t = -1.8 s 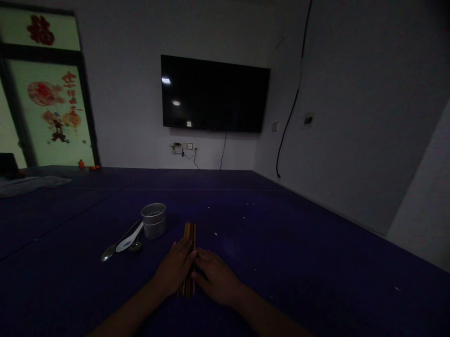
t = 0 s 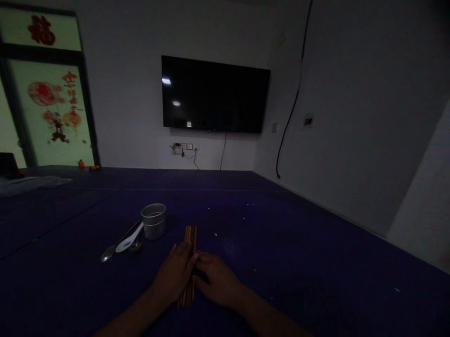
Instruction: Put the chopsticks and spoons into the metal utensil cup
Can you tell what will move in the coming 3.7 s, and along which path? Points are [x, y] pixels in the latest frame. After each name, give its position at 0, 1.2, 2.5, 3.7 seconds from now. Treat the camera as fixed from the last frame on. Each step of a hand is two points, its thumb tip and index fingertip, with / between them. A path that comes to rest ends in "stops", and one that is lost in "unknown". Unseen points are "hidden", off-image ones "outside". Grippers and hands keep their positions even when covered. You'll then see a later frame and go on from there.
left hand: [197, 257]/[197, 248] [195, 258]/[197, 250] [196, 255]/[199, 249] [123, 226]/[117, 227]

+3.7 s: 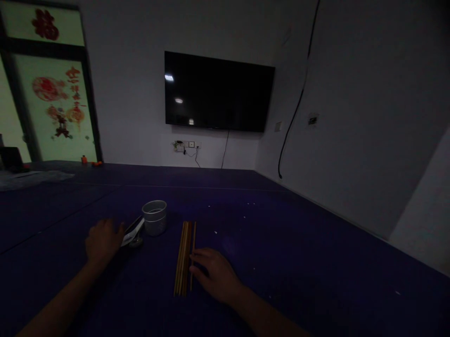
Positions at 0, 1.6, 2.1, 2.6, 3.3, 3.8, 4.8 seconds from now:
white soup spoon: [132, 234] [132, 229] [126, 221] [186, 239] [206, 250] [204, 254] [200, 251]
left hand: [124, 222]/[118, 222] [126, 232]/[128, 237] [118, 222]/[120, 226] [171, 240]/[174, 237] [189, 251]/[197, 243] [193, 260]/[200, 253] [194, 259]/[199, 254]
right hand: [191, 269]/[186, 260] [192, 269]/[186, 262] [192, 269]/[186, 261] [192, 265]/[193, 244] [206, 254]/[197, 244] [207, 261]/[196, 250] [190, 275]/[193, 246]

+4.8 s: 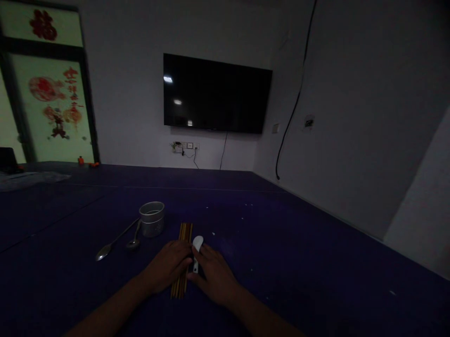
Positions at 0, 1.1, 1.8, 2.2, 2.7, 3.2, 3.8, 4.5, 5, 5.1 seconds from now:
left hand: [191, 261]/[197, 256] [191, 262]/[196, 258] [191, 262]/[196, 258] [191, 262]/[195, 258] [191, 261]/[196, 258] [191, 260]/[194, 258] [184, 245]/[179, 257] [179, 244]/[171, 259] [166, 235]/[162, 244] [163, 232]/[160, 238]
right hand: [187, 278]/[190, 248] [194, 270]/[191, 249] [193, 268]/[191, 249] [193, 269]/[191, 250] stops

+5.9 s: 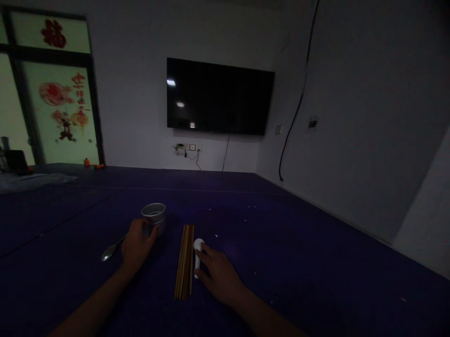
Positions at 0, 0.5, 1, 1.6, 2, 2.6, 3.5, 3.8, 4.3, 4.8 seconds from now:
long thin metal spoon: [121, 241] [121, 241] [121, 241] [124, 237] [145, 208] [198, 255] [197, 263] [207, 256] stops
left hand: [157, 224]/[150, 224] [153, 223]/[147, 224] [138, 225]/[133, 225] [118, 238]/[122, 240] [141, 222]/[144, 213] [181, 251]/[188, 247] [186, 257]/[192, 252] stops
right hand: [198, 273]/[194, 252] [197, 273]/[194, 253] [197, 273]/[194, 252] [197, 274]/[194, 252] [196, 273]/[193, 252] [204, 267]/[203, 246] [192, 281]/[189, 277] [200, 261]/[198, 259] [206, 264]/[207, 268] [205, 279]/[204, 270]

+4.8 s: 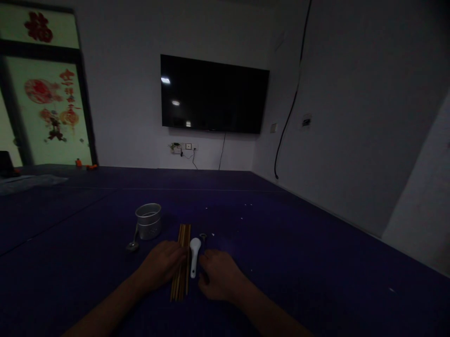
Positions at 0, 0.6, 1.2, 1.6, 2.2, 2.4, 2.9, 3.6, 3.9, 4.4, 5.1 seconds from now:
metal spoon with round bowl: [135, 237] [135, 237] [136, 235] [136, 235] [129, 234] [129, 234] [117, 216] [194, 263] [187, 279] [204, 258] [213, 258]
left hand: [182, 256]/[189, 252] [183, 257]/[190, 252] [141, 224]/[135, 231] [136, 234]/[128, 244] [137, 238]/[129, 244] [136, 239]/[130, 244] [125, 220]/[123, 227] [181, 260]/[187, 262] [182, 264]/[188, 263] [184, 259]/[190, 258] [182, 250]/[182, 255]
right hand: [202, 278]/[201, 269] [189, 286]/[197, 263] [187, 287]/[198, 265] [188, 281]/[198, 266] [189, 280]/[197, 267] [189, 279]/[197, 267] [190, 275]/[198, 268] [194, 270]/[188, 259] [182, 286]/[192, 278] [204, 251]/[202, 263] [213, 252]/[215, 258]

